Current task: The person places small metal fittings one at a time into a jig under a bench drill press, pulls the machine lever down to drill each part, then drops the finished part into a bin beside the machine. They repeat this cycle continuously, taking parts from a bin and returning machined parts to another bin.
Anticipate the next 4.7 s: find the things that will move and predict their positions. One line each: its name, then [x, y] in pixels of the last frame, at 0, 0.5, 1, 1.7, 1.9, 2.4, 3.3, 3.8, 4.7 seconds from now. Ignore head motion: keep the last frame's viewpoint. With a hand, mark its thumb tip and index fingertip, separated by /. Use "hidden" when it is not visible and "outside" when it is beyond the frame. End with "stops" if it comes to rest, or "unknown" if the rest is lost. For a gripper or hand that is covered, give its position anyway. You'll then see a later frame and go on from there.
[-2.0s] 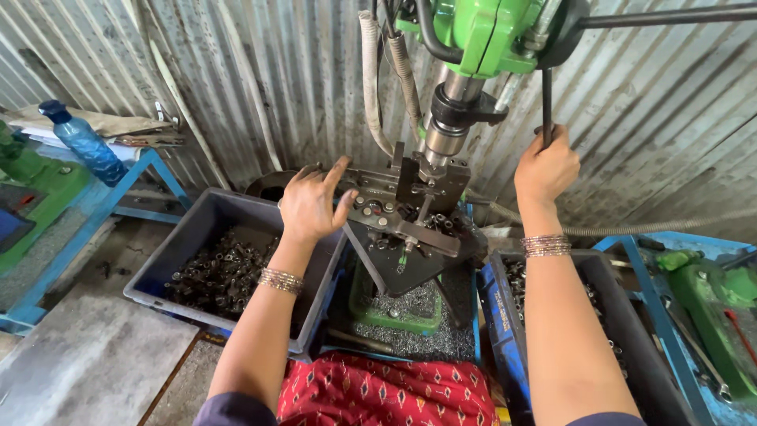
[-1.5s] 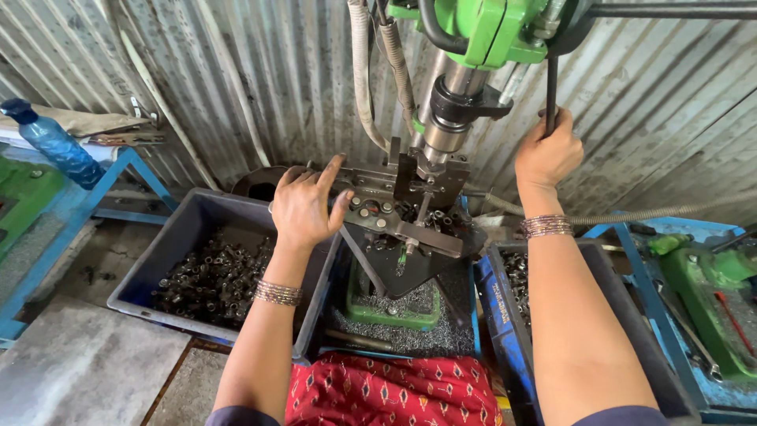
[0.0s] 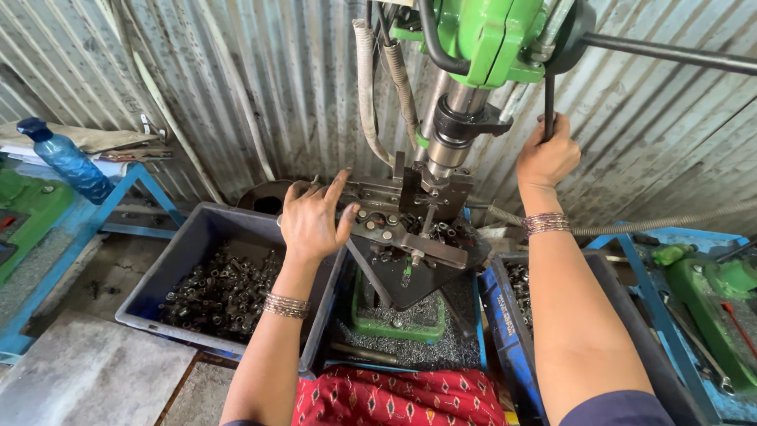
drill press feed lever: [550, 99] [548, 99] [545, 97] [542, 92] [545, 111] [567, 126] stops
metal toggle clamp handle: [328, 218] [328, 217] [326, 217] [328, 218] [317, 238] [318, 259] stops
left hand: [358, 205]/[345, 166] [358, 204]/[344, 166] [357, 203]/[344, 165] [363, 205]/[343, 162] [348, 214]/[310, 180] [407, 185]/[440, 179] [472, 257]/[459, 232] [483, 240]/[480, 224] [421, 203]/[453, 199]
right hand: [545, 120]/[545, 117] [545, 119]/[544, 114] [545, 113]/[542, 111] [539, 102]/[533, 106] [543, 142]/[539, 147] [567, 170]/[571, 188] [564, 169]/[565, 184] [562, 170]/[560, 182] [562, 169]/[560, 181]

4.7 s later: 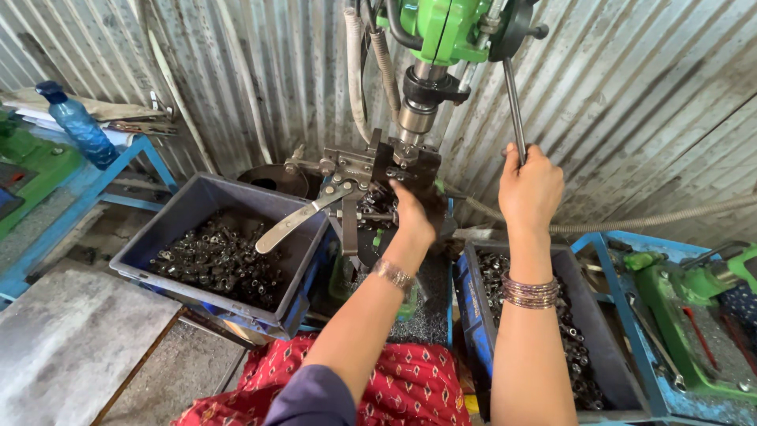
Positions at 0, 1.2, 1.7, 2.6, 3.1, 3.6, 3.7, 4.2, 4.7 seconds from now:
drill press feed lever: [515, 105] [509, 89] [511, 85] [511, 85] [510, 84] [511, 82] [511, 82] [510, 76] [504, 89]
metal toggle clamp handle: [296, 219] [306, 178] [304, 177] [302, 173] [301, 172] [301, 170] [300, 169] [300, 165] [290, 189]
left hand: [395, 177]/[426, 178] [327, 156]/[317, 145] [326, 156]/[316, 144] [325, 156]/[317, 144] [325, 156]/[316, 144] [325, 157]/[317, 145] [325, 157]/[316, 146] [325, 156]/[316, 145] [308, 158]/[277, 139]
right hand: [512, 145]/[512, 157] [495, 107]/[501, 118] [499, 94]/[503, 112] [501, 90]/[505, 111] [500, 88]/[503, 108] [500, 86]/[503, 99] [500, 84]/[504, 101] [506, 69]/[502, 75] [499, 103]/[497, 109]

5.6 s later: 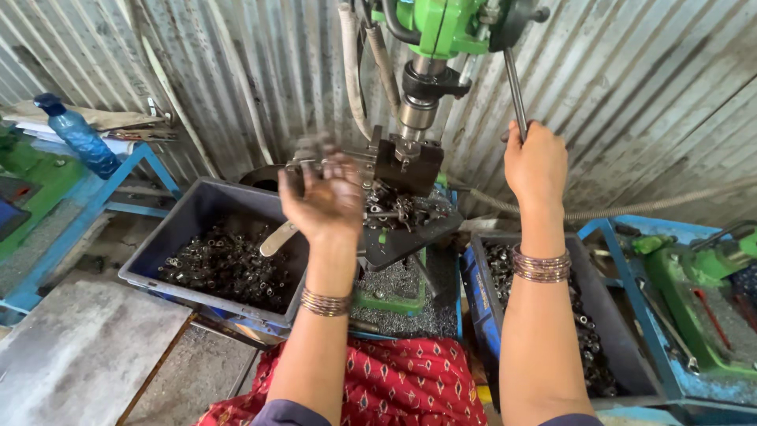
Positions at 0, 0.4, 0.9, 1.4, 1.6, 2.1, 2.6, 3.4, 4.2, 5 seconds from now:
drill press feed lever: [515, 89] [518, 89] [519, 86] [518, 86] [517, 87] [518, 88] [514, 84] [518, 74] stops
metal toggle clamp handle: [282, 235] [282, 235] [282, 235] [282, 235] [282, 235] [301, 199] [299, 175] [301, 173] [302, 175] [307, 177]
small metal fitting: hidden hidden [441, 198] [398, 168] [398, 169] hidden hidden hidden hidden hidden
left hand: [291, 171]/[324, 147] [454, 226]/[447, 210] [445, 200]/[432, 184] [403, 172]/[394, 168] [421, 177]/[435, 180] [309, 178]/[284, 148] [326, 169]/[315, 163] [327, 170]/[314, 161] stops
right hand: [512, 123]/[511, 141] [513, 120]/[519, 139] [515, 120]/[513, 136] [513, 120]/[513, 137] [514, 121]/[512, 137] [513, 119]/[510, 134] [509, 109]/[503, 122] [507, 87]/[506, 103] stops

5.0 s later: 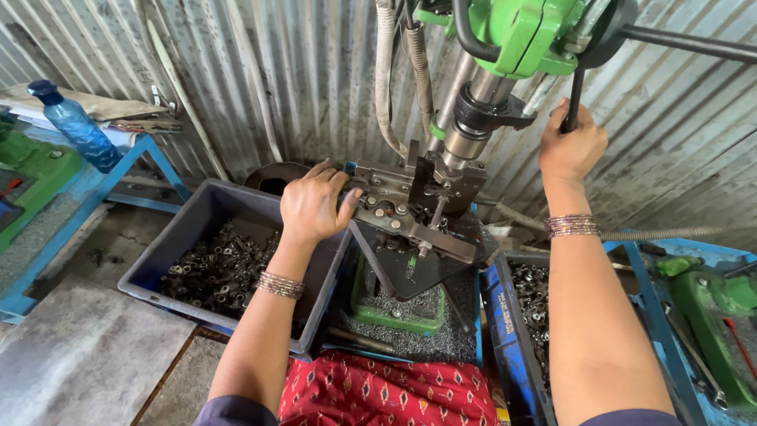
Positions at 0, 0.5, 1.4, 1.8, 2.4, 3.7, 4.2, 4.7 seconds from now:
drill press feed lever: [577, 91] [574, 90] [569, 78] [565, 79] [572, 113] [578, 111] stops
metal toggle clamp handle: [331, 201] [329, 201] [327, 199] [327, 198] [320, 245] stops
small metal fitting: hidden hidden hidden hidden hidden hidden [471, 232] [430, 185]
left hand: [359, 190]/[343, 179] [357, 191]/[341, 180] [353, 187]/[338, 174] [356, 187]/[339, 173] [401, 204]/[420, 195] [440, 256]/[427, 237] [480, 232]/[475, 221] [430, 194]/[418, 195]
right hand: [564, 100]/[561, 122] [562, 95]/[559, 115] [561, 71]/[557, 91] [560, 68]/[553, 76] [571, 157]/[570, 171] [572, 155]/[578, 173] [574, 155]/[576, 172] [573, 153]/[571, 168]

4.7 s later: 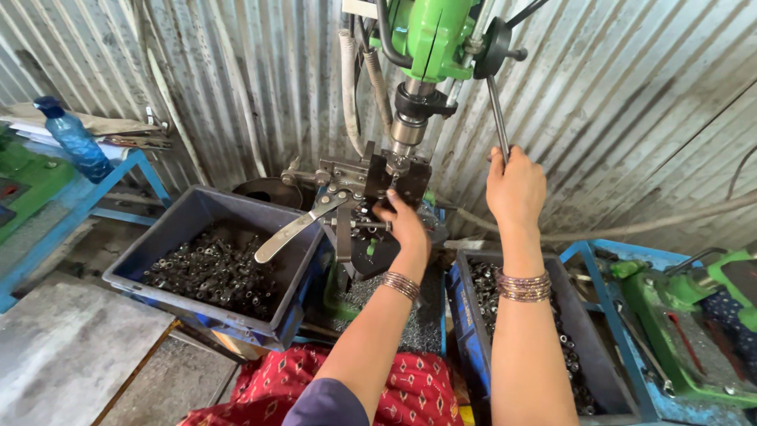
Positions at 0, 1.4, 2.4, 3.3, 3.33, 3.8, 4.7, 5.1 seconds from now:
metal toggle clamp handle: [293, 230] [305, 194] stops
left hand: [391, 190]/[382, 194] [332, 178]/[315, 140] [330, 184]/[317, 148] stops
right hand: [496, 148]/[497, 162] [497, 149]/[500, 162] [482, 118]/[490, 136] [486, 115]/[490, 136] [486, 115]/[490, 136] [486, 113]/[491, 138] [488, 109]/[492, 131] [487, 106]/[492, 130]

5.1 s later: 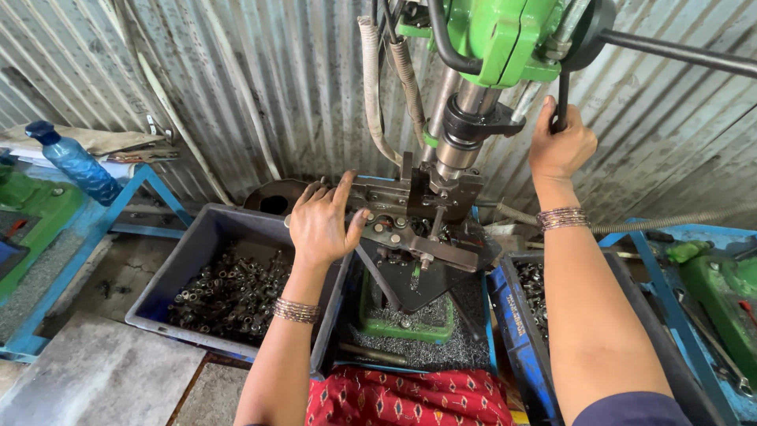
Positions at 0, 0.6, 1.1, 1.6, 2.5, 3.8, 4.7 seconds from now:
drill press feed lever: [564, 93] [562, 82] [565, 117] [577, 117] [580, 117] [574, 119] [565, 119]
metal toggle clamp handle: [335, 219] [336, 216] [322, 243] [324, 260] [324, 260] [324, 260] [332, 218]
left hand: [368, 209]/[348, 167] [369, 207]/[349, 166] [359, 227]/[314, 193] [416, 180]/[446, 169] [420, 283]/[401, 259] [433, 192]/[438, 194] [355, 204]/[340, 198]
right hand: [549, 96]/[554, 124] [556, 71]/[555, 83] [561, 147]/[560, 163] [574, 161]/[584, 180] [577, 162]/[579, 176] [572, 162]/[576, 182] [564, 156]/[562, 167]

